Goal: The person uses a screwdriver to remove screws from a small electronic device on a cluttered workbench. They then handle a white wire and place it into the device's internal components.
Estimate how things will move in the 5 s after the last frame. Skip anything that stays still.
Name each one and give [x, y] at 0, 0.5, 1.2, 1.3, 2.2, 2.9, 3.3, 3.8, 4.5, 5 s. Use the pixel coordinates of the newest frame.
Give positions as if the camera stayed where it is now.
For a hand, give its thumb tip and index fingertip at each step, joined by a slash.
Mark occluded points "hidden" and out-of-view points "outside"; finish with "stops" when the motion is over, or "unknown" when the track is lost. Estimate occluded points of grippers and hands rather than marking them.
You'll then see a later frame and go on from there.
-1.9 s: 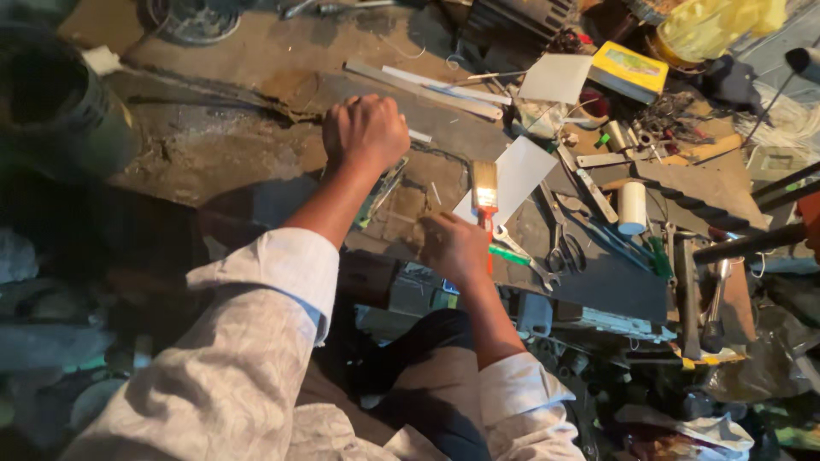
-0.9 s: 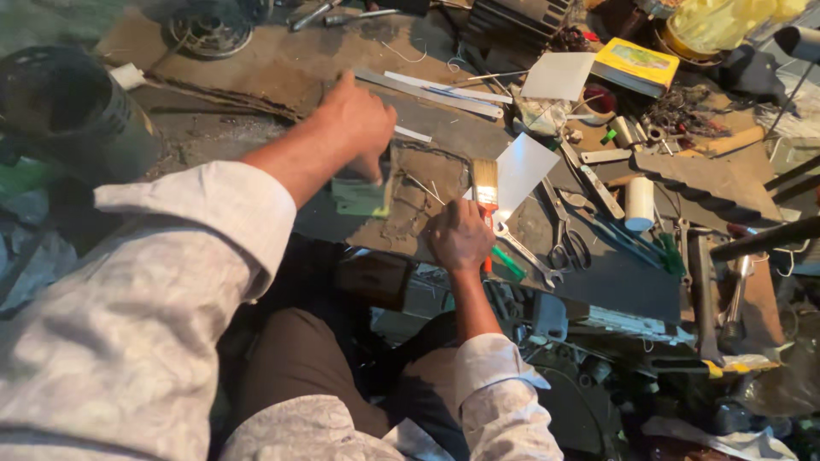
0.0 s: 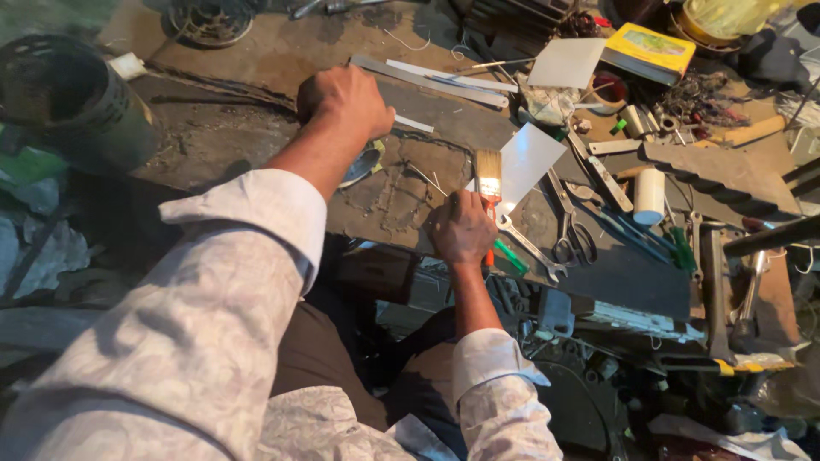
green electric motor housing: [346, 143] [346, 155] [351, 162] [349, 158] [343, 161] [344, 161] [351, 161] [347, 169] stops
green-handled screwdriver: [502, 250] [504, 250] [496, 193] [492, 201] [485, 209] [483, 222] [494, 212] [492, 210] [481, 210] [479, 204]
left hand: [389, 115]/[352, 100] [387, 121]/[349, 82] [394, 117]/[367, 99] [395, 119]/[367, 97] [394, 120]/[365, 102] [392, 118]/[363, 100] [392, 113]/[362, 102] [388, 112]/[363, 104] [382, 117]/[354, 111] [379, 115]/[350, 110]
right hand: [444, 204]/[453, 204] [446, 204]/[454, 207] [417, 188]/[419, 182] [412, 186]/[412, 177] [398, 202]/[386, 167] [401, 207]/[392, 172] [421, 203]/[397, 173] [412, 207]/[398, 181] [393, 192]/[394, 193] [385, 185]/[388, 188]

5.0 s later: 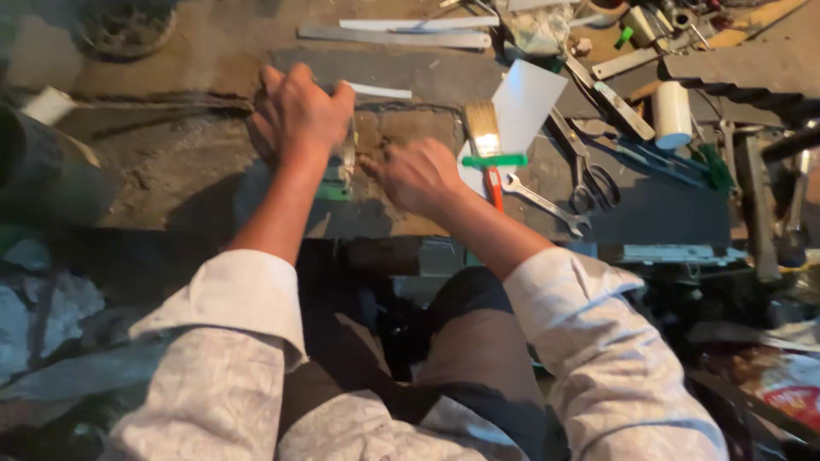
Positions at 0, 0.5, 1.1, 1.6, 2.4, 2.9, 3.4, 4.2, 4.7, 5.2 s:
green-handled screwdriver: [478, 161] [477, 171] [480, 169] [477, 177] [471, 198] [471, 196] [474, 194] [477, 195] stops
left hand: [344, 85]/[311, 86] [346, 88]/[313, 83] [344, 84]/[313, 85] [346, 89]/[313, 86] [351, 86]/[318, 82] [352, 86]/[322, 76] [353, 83]/[330, 87] [357, 80]/[333, 85] stops
right hand: [370, 164]/[374, 165] [378, 167]/[372, 168] [382, 189]/[362, 154] [385, 184]/[363, 152] [379, 189]/[372, 154] [378, 175]/[381, 156] [391, 176]/[394, 167] [393, 175]/[401, 171] [390, 175]/[396, 161] [378, 178]/[374, 130]

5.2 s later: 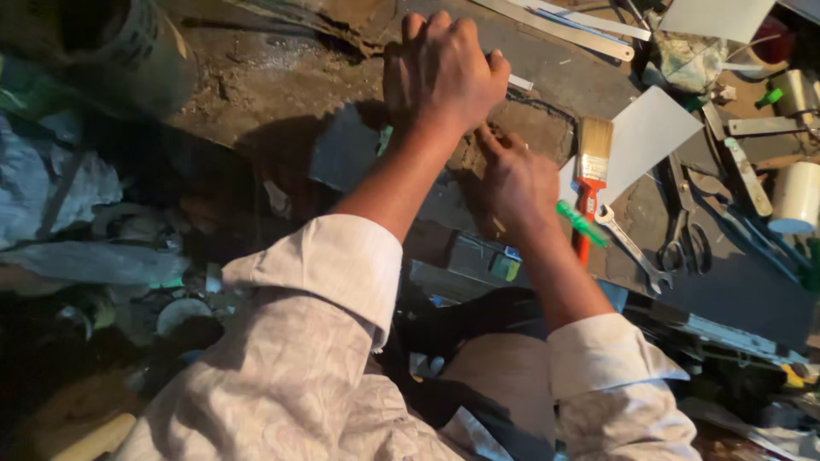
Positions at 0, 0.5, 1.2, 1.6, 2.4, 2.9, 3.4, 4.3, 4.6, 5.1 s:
green-handled screwdriver: [569, 214] [591, 183] [563, 198] [507, 219] [518, 251] [521, 246] [515, 239] stops
left hand: [495, 56]/[466, 52] [486, 52]/[459, 43] [475, 58]/[445, 52] [476, 55]/[445, 47] [474, 52]/[444, 43] [472, 58]/[443, 49] [476, 57]/[444, 51] [483, 55]/[448, 51] [476, 52]/[446, 49] [476, 57]/[447, 52]
right hand: [463, 166]/[478, 115] [480, 172]/[482, 124] [484, 160]/[478, 118] [472, 169]/[465, 121] [463, 177]/[464, 133] [459, 176]/[456, 132] [462, 175]/[456, 134] [458, 171]/[458, 136] stops

